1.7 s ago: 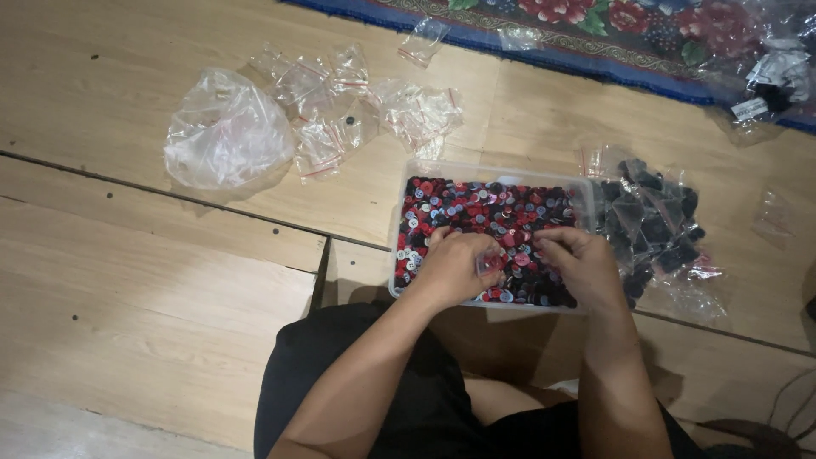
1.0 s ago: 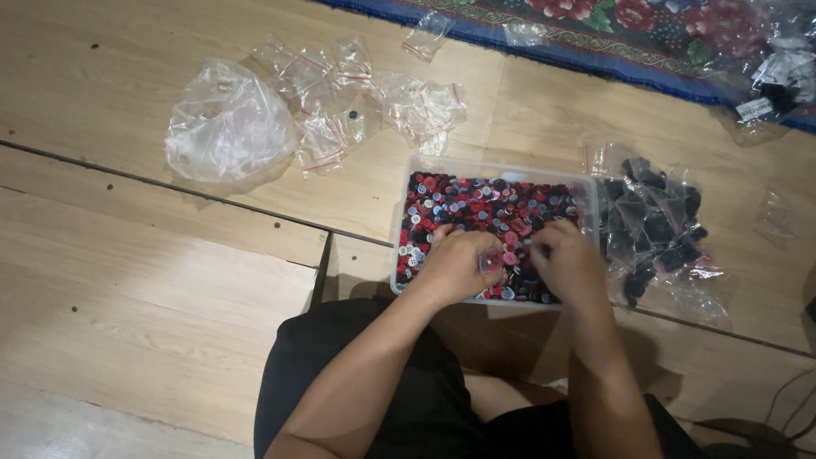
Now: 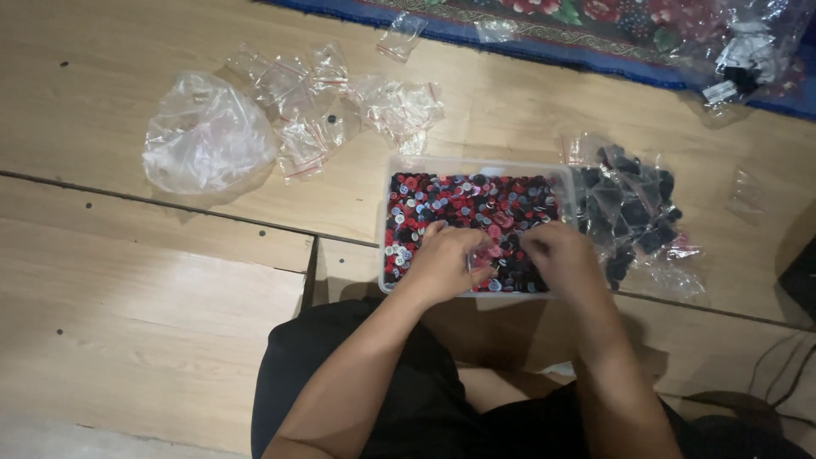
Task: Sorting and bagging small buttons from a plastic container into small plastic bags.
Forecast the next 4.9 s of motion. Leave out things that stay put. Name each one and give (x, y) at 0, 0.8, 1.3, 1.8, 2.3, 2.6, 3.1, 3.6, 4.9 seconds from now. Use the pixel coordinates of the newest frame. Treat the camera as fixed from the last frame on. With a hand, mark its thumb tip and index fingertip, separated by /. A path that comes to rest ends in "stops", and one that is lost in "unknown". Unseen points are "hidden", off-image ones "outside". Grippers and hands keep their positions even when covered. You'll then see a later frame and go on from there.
small zip bag of light blue buttons: (478, 260) (473, 247) (474, 248) (472, 249) (468, 245) (469, 247) (473, 251) (450, 234) (418, 203)
left hand: (488, 275)/(491, 248) (488, 260)/(484, 241) (487, 262)/(484, 241) (484, 263)/(485, 238) (480, 260)/(479, 240) (479, 262)/(479, 240) (482, 272)/(482, 243) (456, 244)/(458, 226) (438, 203)/(430, 191)
right hand: (529, 247)/(521, 242) (517, 249)/(509, 242) (520, 242)/(516, 240) (515, 237)/(506, 231) (516, 255)/(514, 249) (520, 246)/(512, 239) (499, 246)/(491, 236) (506, 257)/(498, 248) (474, 240)/(464, 234)

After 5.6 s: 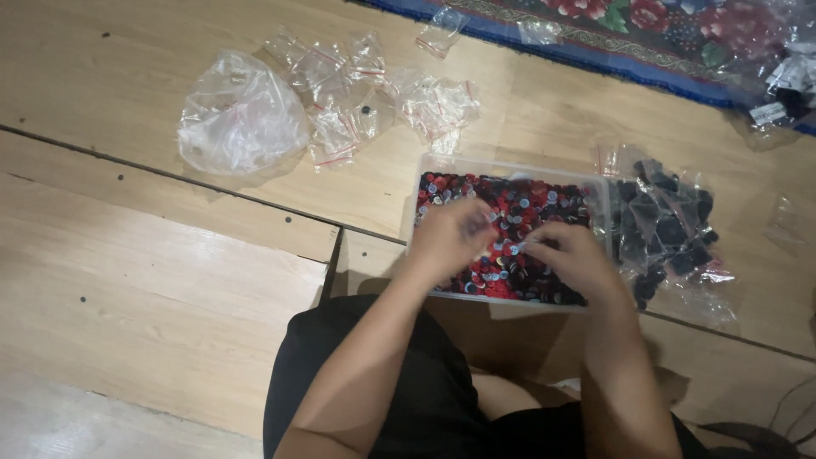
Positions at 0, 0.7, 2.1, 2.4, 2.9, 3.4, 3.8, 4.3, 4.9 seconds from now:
small zip bag of light blue buttons: (477, 227) (500, 254) (481, 238) (485, 243) (488, 248) stops
left hand: (490, 237)/(490, 218) (505, 274)/(508, 251) (487, 255)/(488, 236) (491, 260)/(490, 240) (494, 264)/(496, 245) (494, 265)/(495, 246) stops
right hand: (528, 250)/(525, 245) (552, 241)/(544, 241) (514, 287)/(508, 277) (522, 270)/(521, 266) (527, 272)/(524, 264) (524, 270)/(520, 263) (534, 246)/(523, 241) (512, 253)/(506, 243) (519, 255)/(512, 249)

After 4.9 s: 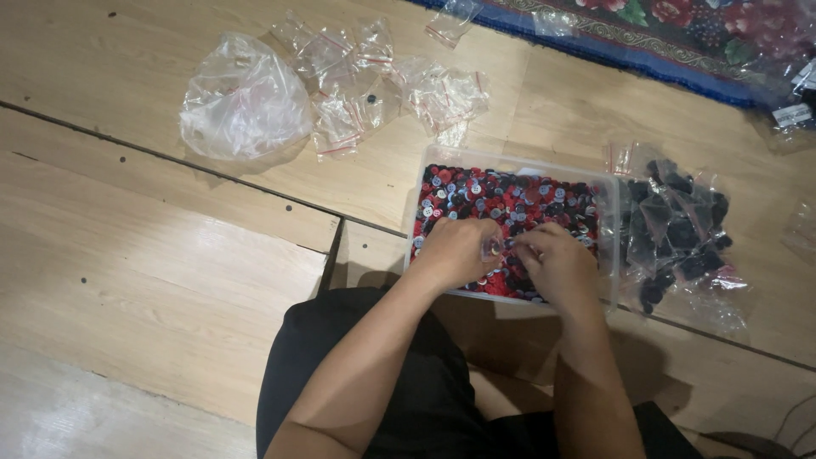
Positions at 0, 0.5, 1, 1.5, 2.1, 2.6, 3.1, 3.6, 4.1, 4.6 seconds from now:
small zip bag of light blue buttons: (491, 246) (489, 246) (491, 244) (492, 250) (485, 237) (486, 238) (494, 247) (492, 245) (463, 206) (471, 210)
left hand: (495, 265)/(497, 241) (494, 266)/(497, 240) (492, 262)/(497, 239) (495, 270)/(500, 245) (486, 251)/(489, 229) (488, 252)/(490, 228) (495, 263)/(499, 242) (492, 264)/(496, 239) (480, 209)/(488, 187) (486, 223)/(493, 202)
right hand: (524, 251)/(518, 245) (520, 276)/(514, 271) (516, 278)/(512, 270) (519, 248)/(517, 245) (514, 263)/(509, 260) (509, 270)/(511, 264) (525, 256)/(523, 250) (519, 245)/(521, 247) (485, 265)/(477, 253) (522, 247)/(518, 251)

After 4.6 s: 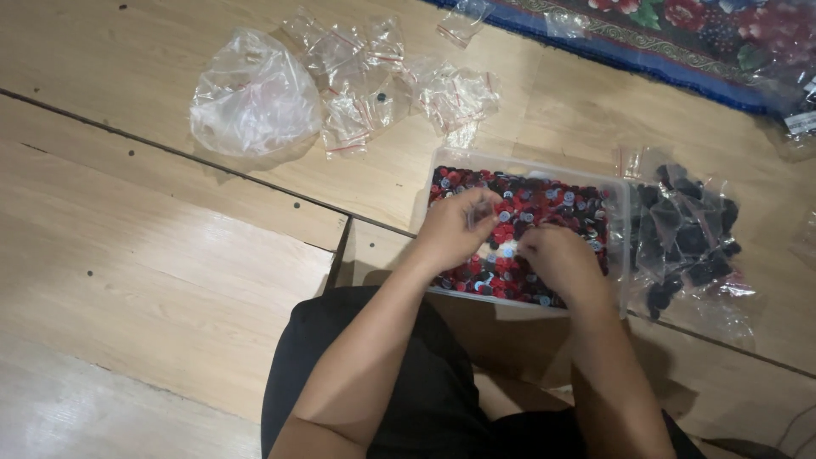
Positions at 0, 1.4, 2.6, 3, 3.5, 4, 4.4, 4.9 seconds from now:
small zip bag of light blue buttons: (478, 213) (494, 238) (497, 240) (482, 219) (484, 221) (494, 232) (501, 244) (512, 250)
left hand: (493, 226)/(501, 206) (498, 258)/(504, 235) (500, 259)/(506, 231) (491, 233)/(491, 211) (494, 230)/(492, 213) (498, 253)/(505, 223) (511, 268)/(528, 211) (520, 255)/(528, 249)
right hand: (527, 251)/(523, 254) (536, 256)/(529, 253) (514, 246)/(502, 237) (513, 259)/(508, 248) (516, 247)/(512, 240) (519, 236)/(518, 230) (523, 255)/(517, 246) (531, 262)/(530, 256)

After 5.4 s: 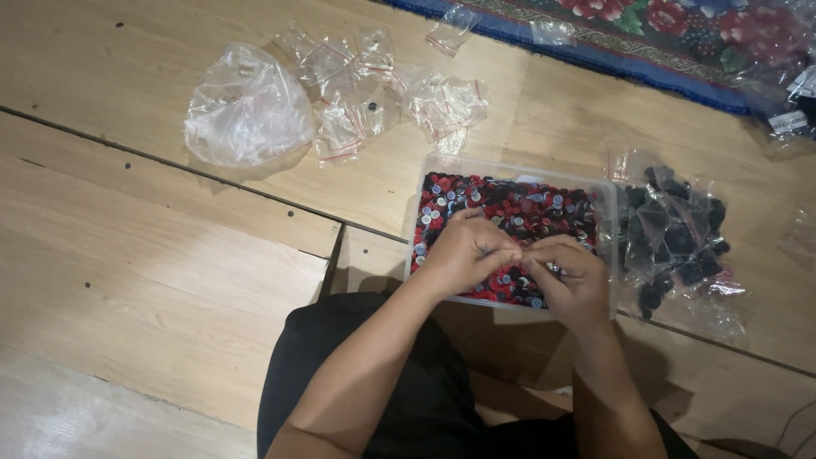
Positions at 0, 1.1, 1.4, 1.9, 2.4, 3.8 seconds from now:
small zip bag of light blue buttons: (515, 255) (688, 219) stops
small clear zip bag: (377, 110) (368, 114) (450, 180) (540, 245) (525, 251) (516, 247)
left hand: (514, 255)/(517, 259) (384, 151)/(376, 127) (439, 174)/(435, 160) (520, 262)/(509, 197) (510, 276)/(509, 217) (524, 261)/(513, 259)
right hand: (526, 260)/(523, 260) (607, 242)/(626, 216) (534, 267)/(535, 246) (560, 260)/(562, 246) (543, 264)/(587, 226) (522, 262)/(524, 268)

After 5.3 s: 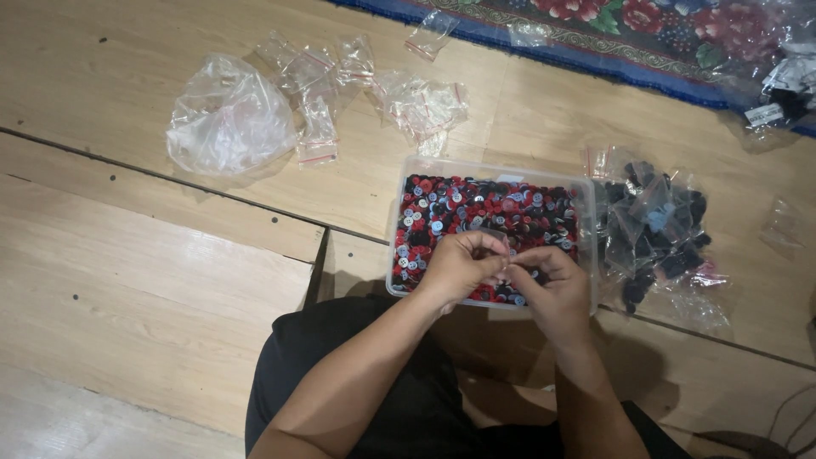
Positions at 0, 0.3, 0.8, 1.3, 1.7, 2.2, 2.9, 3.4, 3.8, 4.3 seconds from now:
small clear zip bag: (502, 252) (508, 243) (511, 260) (460, 210) (440, 191) (499, 246) (493, 255) (496, 267) (474, 234) (479, 246)
left hand: (506, 263)/(506, 251) (500, 266)/(504, 255) (506, 295)/(526, 225) (466, 217)/(466, 196) (446, 205)/(443, 168) (484, 254)/(504, 231) (480, 265)/(504, 239) (496, 286)/(510, 252) (469, 244)/(480, 216) (476, 259)/(489, 235)
right hand: (510, 271)/(513, 264) (530, 265)/(517, 262) (516, 267)/(514, 266) (524, 248)/(528, 213) (456, 271)/(451, 220) (521, 260)/(522, 249) (524, 288)/(520, 278) (508, 266)/(505, 264) (496, 293)/(489, 285) (508, 269)/(509, 268)

